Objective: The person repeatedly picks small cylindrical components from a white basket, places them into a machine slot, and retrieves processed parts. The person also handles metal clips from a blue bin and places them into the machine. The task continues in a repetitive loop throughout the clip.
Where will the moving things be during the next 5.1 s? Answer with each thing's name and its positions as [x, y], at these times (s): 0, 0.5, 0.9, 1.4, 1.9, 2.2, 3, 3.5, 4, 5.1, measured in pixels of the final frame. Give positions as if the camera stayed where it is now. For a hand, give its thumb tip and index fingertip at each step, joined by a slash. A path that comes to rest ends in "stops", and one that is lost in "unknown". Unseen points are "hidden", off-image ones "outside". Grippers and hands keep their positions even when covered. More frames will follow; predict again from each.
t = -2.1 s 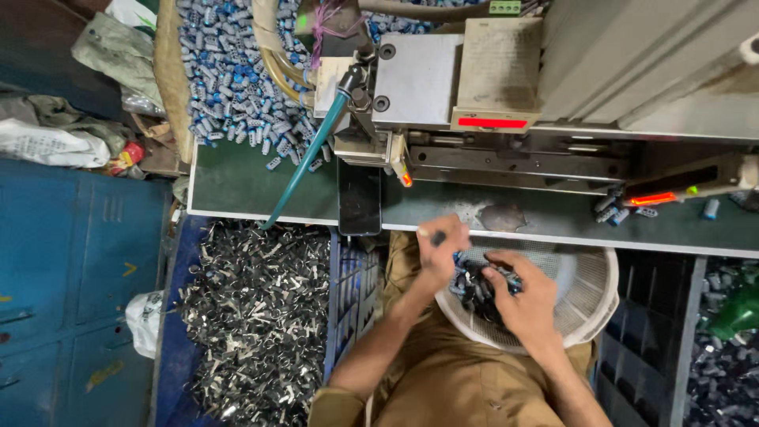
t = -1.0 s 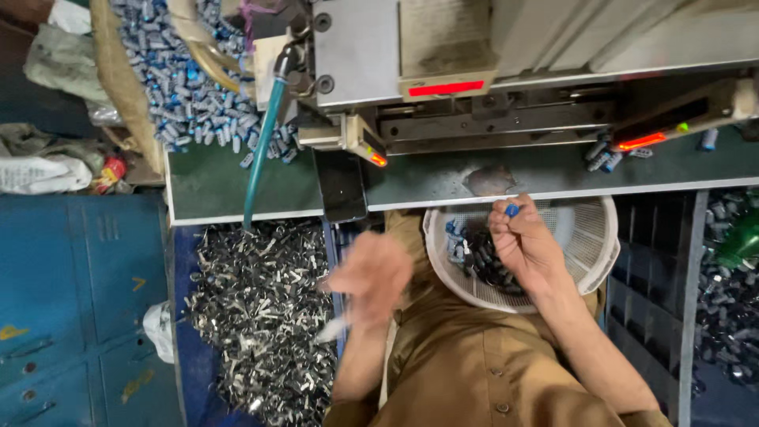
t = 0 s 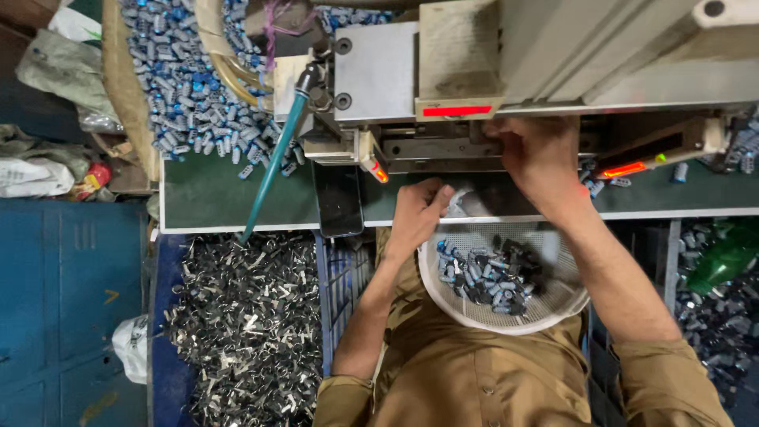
small blue-grey cylindrical component: hidden hidden hidden hidden [512, 270] [499, 252] [519, 215] hidden hidden hidden
bunch of black metal clips: hidden hidden hidden hidden hidden [471, 254] [412, 204] [427, 197] [425, 199] [441, 265]
left hand: [452, 188]/[444, 204] [450, 188]/[441, 206] [449, 190]/[440, 205] [453, 193]/[444, 207] [461, 228]/[457, 232] [485, 253]/[482, 246] [442, 199]/[425, 203] [448, 188]/[434, 199] [448, 190]/[429, 203] [465, 261]/[463, 268]
right hand: [506, 131]/[496, 129] [705, 164]/[728, 135] [715, 166]/[711, 160] [504, 269]/[507, 262] [500, 270]/[497, 258] [497, 251]/[505, 242] [514, 220]/[531, 207] [496, 128]/[493, 129] [688, 174]/[701, 163] [455, 269]/[455, 245]

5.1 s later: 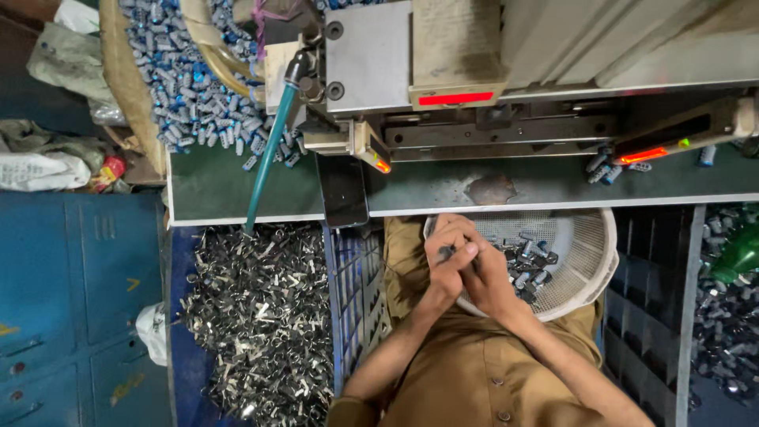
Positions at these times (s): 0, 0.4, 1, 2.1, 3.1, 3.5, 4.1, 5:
small blue-grey cylindrical component: hidden [478, 235] [509, 216] hidden hidden hidden hidden hidden
bunch of black metal clips: [445, 253] [443, 242] [307, 318] hidden hidden hidden hidden hidden
bunch of black metal clips: hidden hidden hidden hidden hidden hidden [466, 251] [435, 192]
left hand: [469, 249]/[468, 255] [469, 232]/[464, 221] [438, 272]/[435, 253] [463, 182]/[450, 193] [463, 188]/[453, 197] [463, 203]/[461, 206] [479, 248]/[477, 239] [457, 185]/[436, 197]
right hand: [461, 256]/[461, 231] [479, 236]/[485, 231] [505, 216]/[523, 210] unknown

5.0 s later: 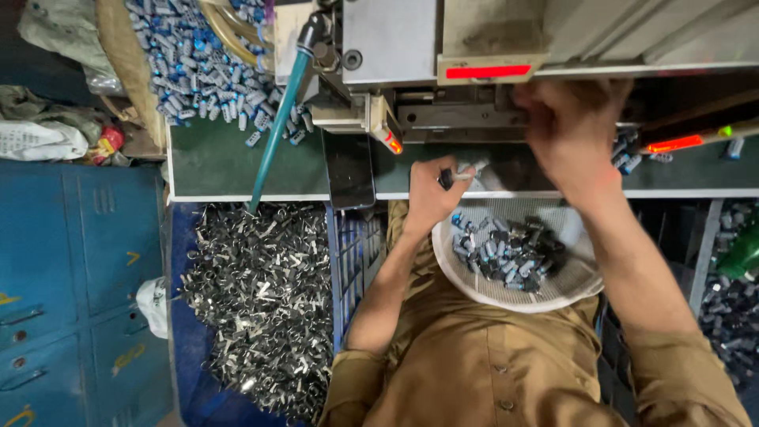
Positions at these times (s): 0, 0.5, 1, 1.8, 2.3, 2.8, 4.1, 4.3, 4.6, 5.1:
small blue-grey cylindrical component: hidden hidden hidden [506, 218] [528, 203] hidden hidden hidden hidden hidden
bunch of black metal clips: [447, 178] [446, 183] [430, 188] [467, 229] [300, 342] hidden hidden hidden hidden hidden
left hand: [471, 172]/[448, 183] [472, 173]/[449, 183] [455, 181]/[445, 192] [490, 230]/[484, 217] [436, 253]/[440, 254] [469, 162]/[461, 177] [466, 163]/[459, 177] [466, 164]/[458, 178] [467, 165]/[456, 180] [504, 236]/[500, 219]

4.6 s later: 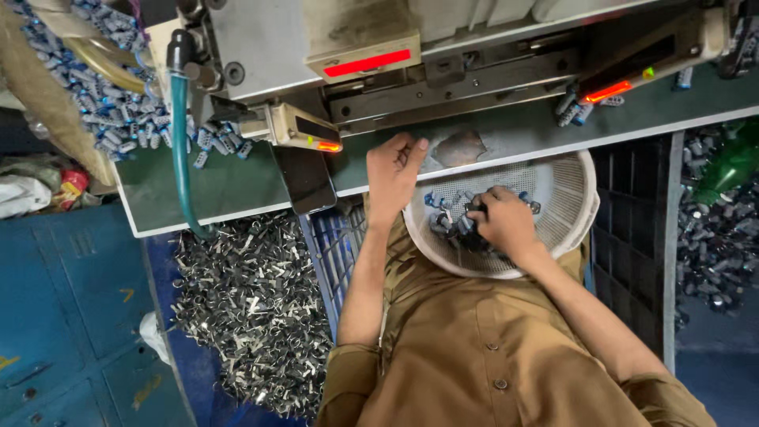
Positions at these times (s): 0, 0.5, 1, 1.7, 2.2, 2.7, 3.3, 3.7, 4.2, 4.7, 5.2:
small blue-grey cylindrical component: hidden hidden [534, 198] [518, 204] [499, 192] [508, 120] hidden hidden hidden hidden hidden
small blue-grey cylindrical component: hidden hidden hidden hidden hidden hidden hidden hidden hidden [501, 214] [471, 193]
black metal clip: [478, 206] [478, 198] [258, 347] hidden hidden hidden hidden hidden hidden hidden hidden
bunch of black metal clips: hidden hidden hidden [477, 212] [467, 230] [404, 158] [410, 146] [410, 145] [411, 154] [413, 184] [434, 207]
left hand: [425, 143]/[417, 160] [472, 210]/[466, 193] [420, 252]/[424, 236] [502, 212]/[495, 196] [484, 212]/[486, 211] [445, 159]/[421, 153] [436, 134]/[421, 149] [434, 135]/[420, 151] [436, 136]/[422, 152] [422, 156]/[427, 172] [456, 198]/[452, 186]
right hand: [476, 216]/[482, 204] [491, 204]/[496, 197] [533, 213]/[534, 192] [511, 211]/[527, 193] [499, 201]/[514, 185] [517, 117]/[539, 107] [461, 42]/[455, 39] [669, 84]/[708, 42] [694, 59]/[732, 5] [473, 200]/[477, 185] [478, 199]/[475, 186]

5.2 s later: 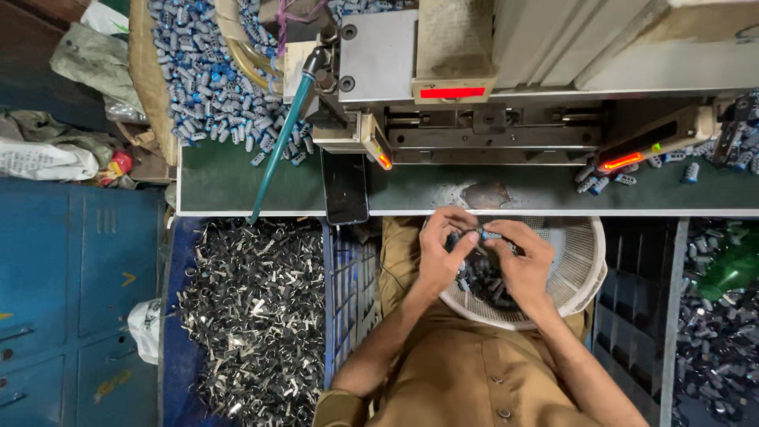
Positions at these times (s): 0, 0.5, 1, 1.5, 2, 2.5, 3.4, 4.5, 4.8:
small blue-grey cylindrical component: [489, 235] [485, 238] [519, 178] hidden hidden hidden hidden hidden hidden
small blue-grey cylindrical component: hidden hidden hidden hidden hidden hidden [514, 260] [500, 237] [505, 213]
bunch of black metal clips: [454, 241] [461, 257] hidden hidden hidden hidden hidden hidden hidden
left hand: [476, 236]/[473, 225] [470, 253]/[470, 246] [341, 246]/[389, 258] [464, 189]/[454, 194] [466, 180]/[454, 192] [472, 248]/[466, 252] [496, 282]/[492, 257] [478, 251]/[476, 247] [416, 208]/[427, 223]
right hand: [493, 243]/[492, 230] [487, 241]/[496, 230] [524, 181]/[539, 172] [501, 126]/[490, 119] [706, 160]/[757, 128] [677, 215]/[677, 193] [524, 264]/[518, 255] [495, 243]/[511, 234] [501, 219]/[519, 201]

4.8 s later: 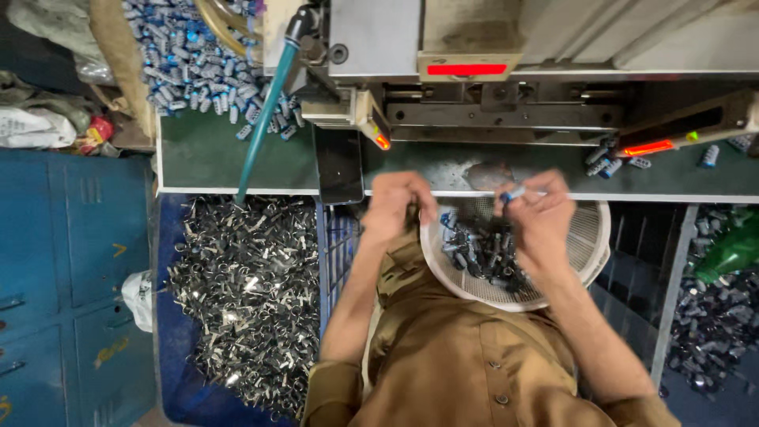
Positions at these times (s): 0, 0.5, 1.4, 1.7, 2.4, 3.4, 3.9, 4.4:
small blue-grey cylindrical component: hidden hidden hidden hidden [505, 230] [534, 171] hidden hidden
left hand: [419, 189]/[430, 205] [454, 159]/[442, 178] [459, 160]/[447, 174] [459, 159]/[446, 174] [484, 228]/[474, 228] [452, 202]/[461, 189] [466, 148]/[456, 154] [467, 146]/[454, 153]
right hand: [508, 201]/[530, 183] [508, 91]/[510, 97] [714, 153]/[732, 140] [564, 221]/[581, 205] [511, 236]/[504, 220] [528, 174]/[551, 164] [529, 90]/[519, 78] [748, 134]/outside

